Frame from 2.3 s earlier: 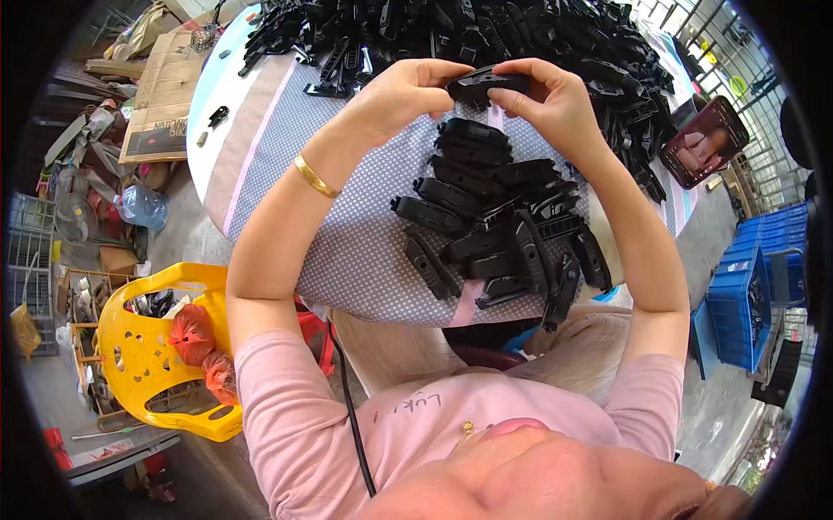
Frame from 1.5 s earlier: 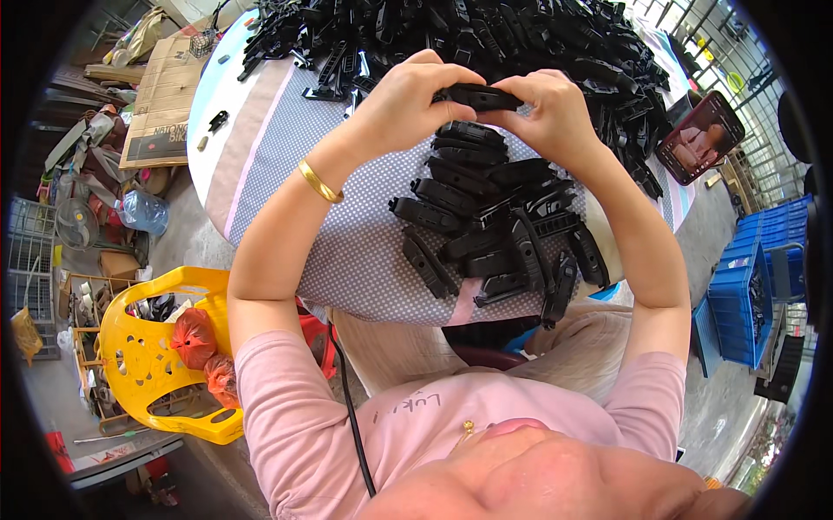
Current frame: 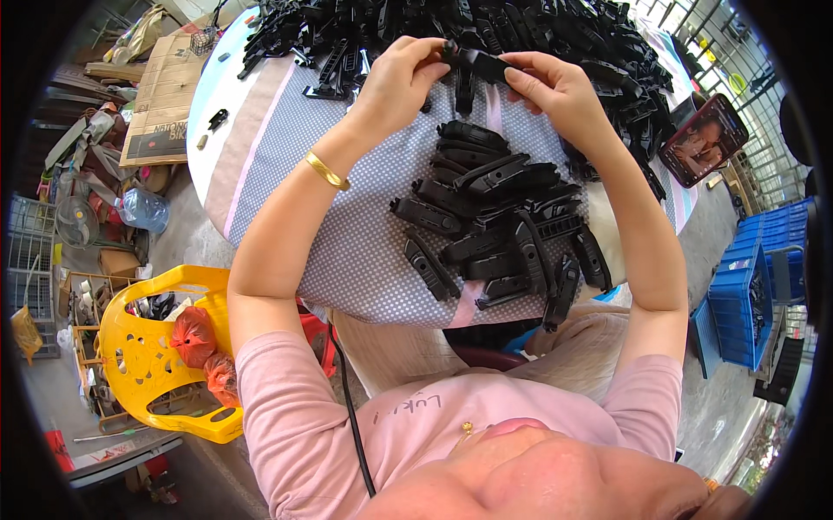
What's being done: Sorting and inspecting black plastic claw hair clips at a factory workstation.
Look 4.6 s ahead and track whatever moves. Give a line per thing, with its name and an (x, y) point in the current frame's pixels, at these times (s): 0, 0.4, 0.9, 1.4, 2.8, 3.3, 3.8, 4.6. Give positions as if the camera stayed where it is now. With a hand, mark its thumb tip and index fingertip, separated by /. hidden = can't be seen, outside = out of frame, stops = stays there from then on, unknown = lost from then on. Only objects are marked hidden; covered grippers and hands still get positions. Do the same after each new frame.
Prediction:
black plastic hair clip: (484, 65) (476, 74) (475, 83) (474, 82) (534, 201) (534, 201) (534, 201) hidden
black plastic hair clip: hidden hidden hidden hidden (470, 81) (468, 73) (478, 72) (520, 195)
left hand: (442, 70)/(453, 54) (468, 84)/(471, 58) (466, 91)/(467, 66) (470, 93)/(470, 66) (486, 112)/(465, 60) (480, 80)/(469, 58) (479, 86)/(477, 57) (394, 117)/(403, 94)
right hand: (504, 82)/(497, 63) (495, 91)/(491, 69) (481, 116)/(488, 74) (499, 88)/(492, 83) (488, 83)/(482, 78) (491, 85)/(490, 64) (485, 113)/(490, 72) (538, 109)/(523, 78)

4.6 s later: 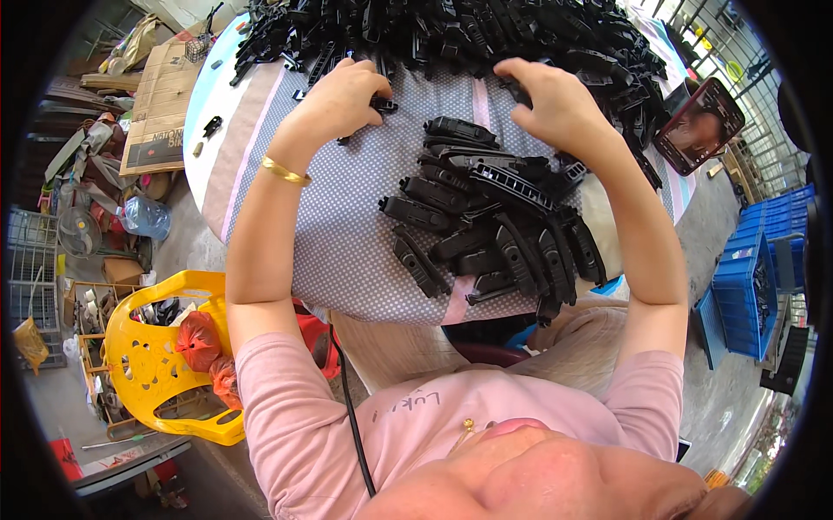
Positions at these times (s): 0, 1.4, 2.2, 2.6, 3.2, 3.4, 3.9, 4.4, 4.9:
black plastic hair clip: (517, 90) (468, 89) (533, 217) stops
black plastic hair clip: hidden hidden (516, 98) (499, 73) (471, 65) (466, 82) (475, 74) (481, 79) (489, 159)
left hand: (381, 117)/(389, 94) (463, 105)/(469, 71) (351, 125)/(352, 93) (385, 111)/(380, 98) (458, 83)/(444, 57) (469, 104)/(439, 69) (477, 88)/(452, 48) (465, 88)/(459, 58) (479, 176)/(498, 143)
right hand: (524, 102)/(508, 72) (485, 110)/(485, 71) (521, 100)/(499, 69) (509, 63)/(494, 53) (487, 76)/(486, 42) (470, 100)/(470, 64) (482, 89)/(480, 58) (478, 108)/(482, 65) (578, 95)/(597, 87)

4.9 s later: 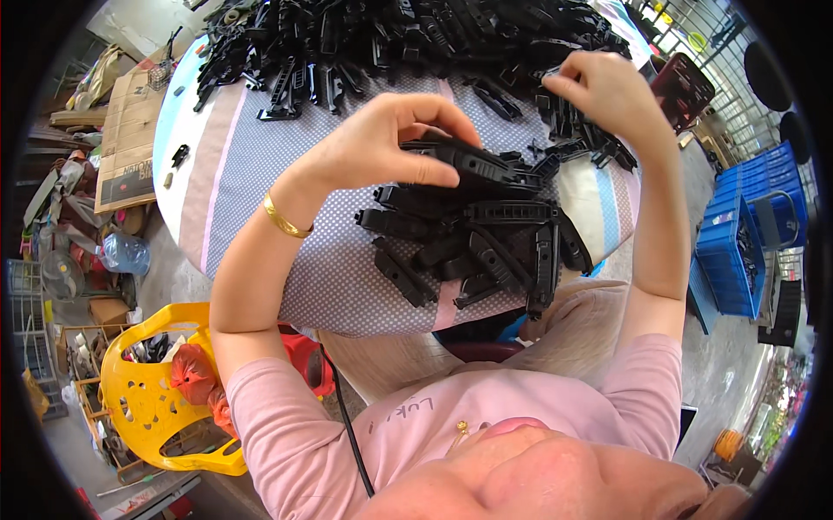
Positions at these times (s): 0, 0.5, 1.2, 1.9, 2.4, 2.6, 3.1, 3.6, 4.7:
black plastic hair clip: (462, 161) (457, 178) (457, 178) (457, 178) (457, 178) (457, 178) (457, 178) (457, 178) hidden
black plastic hair clip: hidden hidden (556, 142) (455, 55) (451, 62) (448, 68) (463, 78) (462, 109) (450, 162)
left hand: (453, 178)/(470, 142) (461, 120)/(465, 105) (431, 103)/(438, 88) (423, 71)/(422, 71) (430, 47)/(438, 53) (434, 47)/(441, 54) (453, 91)/(453, 58) (452, 129)/(460, 95) (391, 109)/(403, 77)
right hand: (546, 84)/(564, 74) (516, 118)/(513, 83) (575, 154)/(559, 128) (473, 55)/(455, 40) (468, 74)/(462, 59) (468, 69)/(462, 55) (467, 102)/(464, 50) (470, 71)/(446, 77) (439, 96)/(420, 81)

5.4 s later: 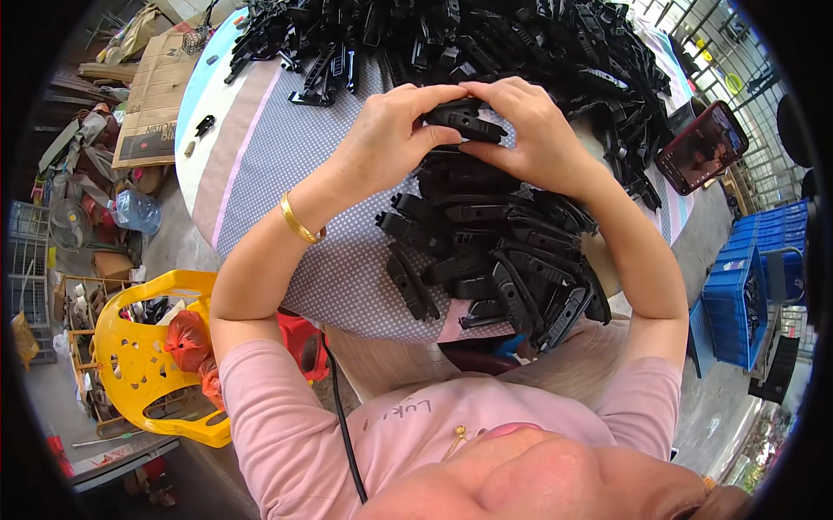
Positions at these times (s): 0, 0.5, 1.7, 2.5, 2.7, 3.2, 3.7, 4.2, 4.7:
black plastic hair clip: (465, 123) (469, 132) (484, 179) hidden hidden hidden hidden hidden hidden
black plastic hair clip: hidden hidden (478, 93) (459, 128) (473, 134) (481, 162) (490, 169) hidden hidden
left hand: (452, 135)/(462, 89) (458, 154)/(468, 113) (433, 95)/(440, 76) (448, 144)/(454, 101) (452, 144)/(468, 105) (470, 182)/(490, 138) (326, 106)/(321, 93) (443, 88)/(436, 88) (447, 93)/(463, 80)
right hand: (476, 137)/(471, 86) (489, 144)/(488, 108) (503, 112)/(499, 63) (479, 135)/(471, 81) (484, 154)/(478, 108) (501, 140)/(492, 102) (494, 124)/(486, 129) (502, 116)/(509, 101) (479, 120)/(481, 84)

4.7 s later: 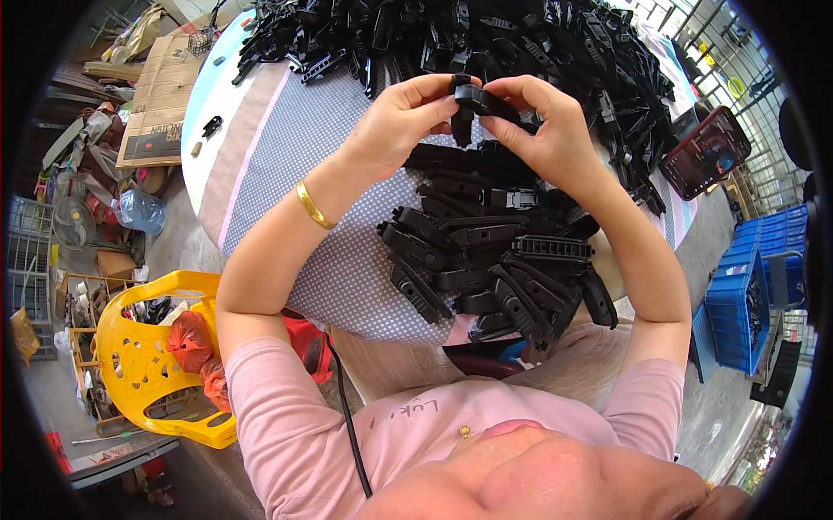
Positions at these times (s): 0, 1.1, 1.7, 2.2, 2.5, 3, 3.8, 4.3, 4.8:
black plastic hair clip: (489, 104) (496, 100) (494, 168) (504, 196) stops
black plastic hair clip: hidden hidden (555, 160) (512, 126) (518, 126) (497, 96) (499, 112) (479, 163) (479, 170)
left hand: (457, 96)/(473, 84) (488, 119)/(480, 88) (496, 180)/(510, 165) (404, 78)/(412, 64) (401, 81)/(409, 67) (473, 98)/(477, 74) (484, 122)/(483, 91) (401, 69)/(384, 53) (366, 71)/(364, 66)
right hand: (489, 124)/(491, 88) (515, 121)/(512, 88) (562, 168)/(553, 141) (520, 137)/(511, 111) (526, 135)/(514, 110) (500, 118)/(503, 88) (494, 141)/(503, 101) (500, 171)/(493, 143) (517, 132)/(506, 100)

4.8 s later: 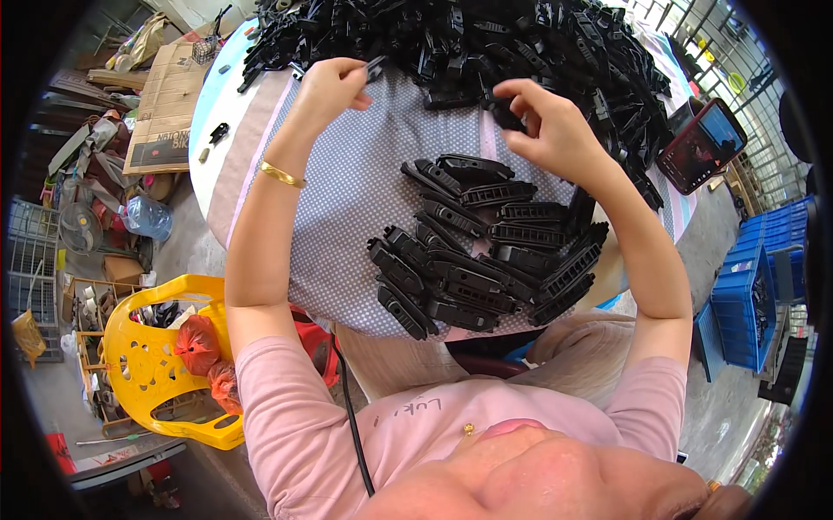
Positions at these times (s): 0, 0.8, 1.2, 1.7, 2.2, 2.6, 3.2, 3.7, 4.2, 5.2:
black plastic hair clip: (505, 114) (487, 107) (481, 109) (484, 109) (478, 122) (479, 155) (508, 197) stops
left hand: (367, 77)/(365, 72) (468, 119)/(476, 89) (464, 116)/(469, 86) (476, 117)/(471, 88) (469, 133)/(469, 111) (477, 162)/(483, 143) (512, 182)/(524, 170) (474, 104)/(466, 90) (550, 122)/(562, 115) (247, 97)/(240, 80)
right hand: (513, 133)/(502, 102) (498, 126)/(502, 93) (494, 131)/(504, 105) (489, 140)/(494, 97) (507, 136)/(510, 117) (641, 185)/(657, 152) (542, 125)/(562, 87) (535, 75)/(538, 51) (570, 65)/(570, 58) (548, 120)/(545, 105)

